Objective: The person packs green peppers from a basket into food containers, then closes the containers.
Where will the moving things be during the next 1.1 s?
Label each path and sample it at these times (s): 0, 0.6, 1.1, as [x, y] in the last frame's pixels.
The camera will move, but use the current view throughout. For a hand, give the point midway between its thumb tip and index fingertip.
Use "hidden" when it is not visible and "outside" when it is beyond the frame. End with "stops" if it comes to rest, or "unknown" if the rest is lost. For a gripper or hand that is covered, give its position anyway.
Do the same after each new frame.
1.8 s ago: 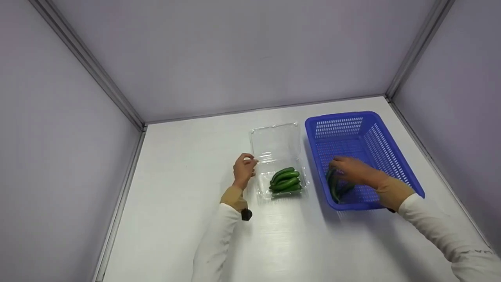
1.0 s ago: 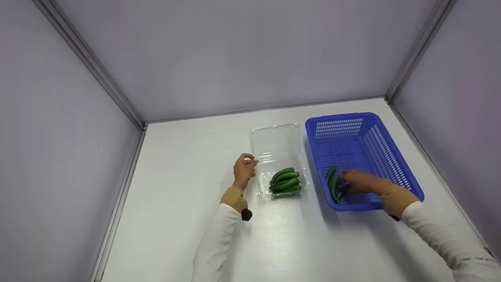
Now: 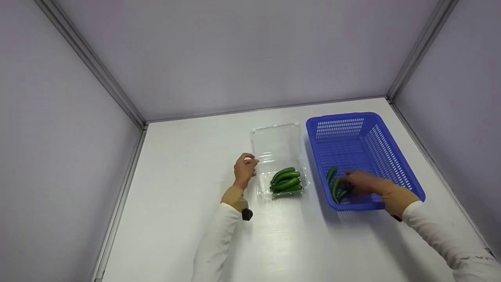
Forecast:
right hand: [344, 188] [351, 179] unknown

